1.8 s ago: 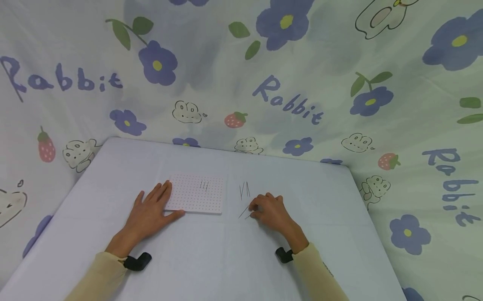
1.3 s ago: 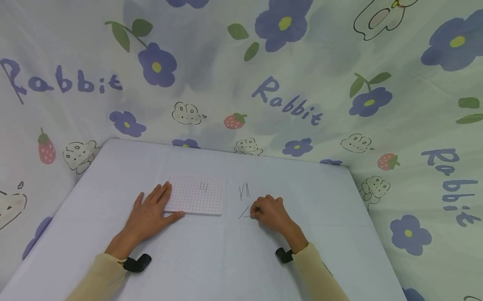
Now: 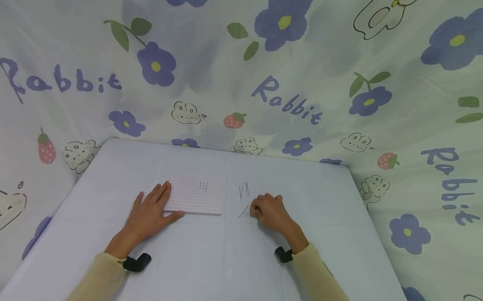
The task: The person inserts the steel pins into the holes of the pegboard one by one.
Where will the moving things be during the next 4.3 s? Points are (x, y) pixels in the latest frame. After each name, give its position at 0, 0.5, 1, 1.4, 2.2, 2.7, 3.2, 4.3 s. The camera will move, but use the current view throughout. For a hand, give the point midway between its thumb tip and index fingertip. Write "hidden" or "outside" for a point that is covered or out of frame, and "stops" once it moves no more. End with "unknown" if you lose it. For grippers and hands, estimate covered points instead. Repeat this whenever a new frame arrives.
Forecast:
thin steel pin: (248, 216) (243, 207) (233, 197) (224, 189) (217, 190) (212, 191) (210, 189) (208, 189)
right hand: (244, 215) (239, 209) (230, 201) (219, 194) (209, 189) (205, 191) stops

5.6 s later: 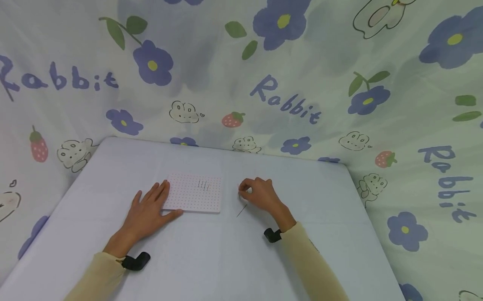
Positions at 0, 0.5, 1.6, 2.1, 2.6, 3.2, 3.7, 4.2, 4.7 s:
thin steel pin: (241, 211) (241, 211) (240, 213) (239, 215) (240, 214) (240, 214) (239, 197) (228, 185) (222, 187)
right hand: (231, 193) (234, 207) (234, 213) (235, 215) (236, 215) (237, 213) (234, 201) (222, 190) (216, 189)

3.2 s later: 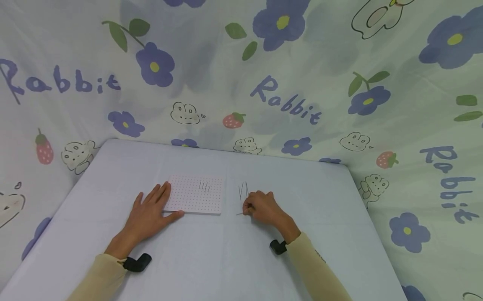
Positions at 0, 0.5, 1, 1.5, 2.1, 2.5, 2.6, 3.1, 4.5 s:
thin steel pin: (241, 214) (240, 198) (228, 185) (222, 188) (216, 190) (213, 190) stops
right hand: (237, 214) (234, 201) (223, 191) (216, 189) (208, 188) (205, 190) (205, 191) (204, 192) (235, 186)

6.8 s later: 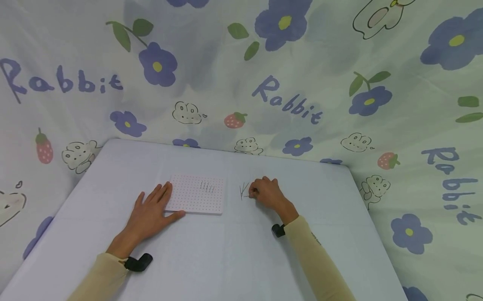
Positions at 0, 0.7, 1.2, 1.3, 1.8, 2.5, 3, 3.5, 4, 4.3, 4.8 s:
thin steel pin: (248, 196) (248, 196) (247, 196) (245, 192) (230, 184) (218, 189) stops
right hand: (242, 196) (243, 196) (243, 194) (241, 193) (224, 186) (210, 189) (208, 190) (209, 191) (229, 184) (237, 186) (237, 190)

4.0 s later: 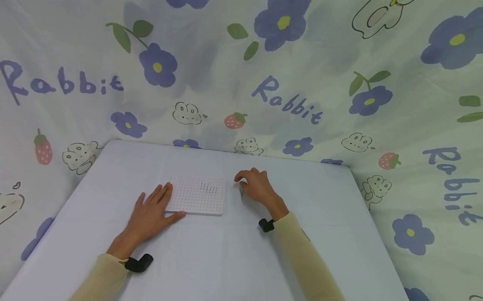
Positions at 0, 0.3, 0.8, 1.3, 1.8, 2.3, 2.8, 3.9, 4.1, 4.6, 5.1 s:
thin steel pin: (245, 189) (245, 189) (244, 191) (243, 190) (244, 191) (245, 192) (244, 192) (224, 189) (222, 191) stops
right hand: (229, 184) (237, 186) (237, 190) (238, 190) (240, 193) (243, 194) (242, 192) (218, 189) (215, 190) (212, 192) (212, 192)

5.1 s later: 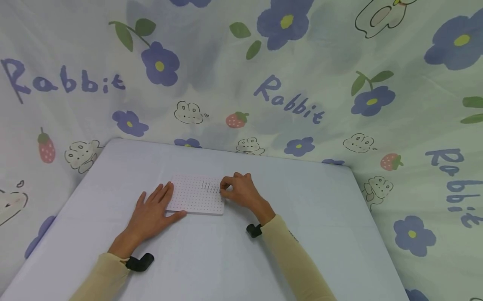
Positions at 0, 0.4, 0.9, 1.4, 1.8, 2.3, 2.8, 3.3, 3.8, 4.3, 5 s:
thin steel pin: (240, 189) (240, 189) (240, 189) (240, 189) (243, 192) (242, 194) (243, 193) (243, 194) (240, 192) (231, 189) (219, 187)
right hand: (213, 192) (214, 191) (232, 184) (233, 189) (236, 192) (237, 194) (238, 195) (238, 195) (235, 194) (226, 191) (210, 187)

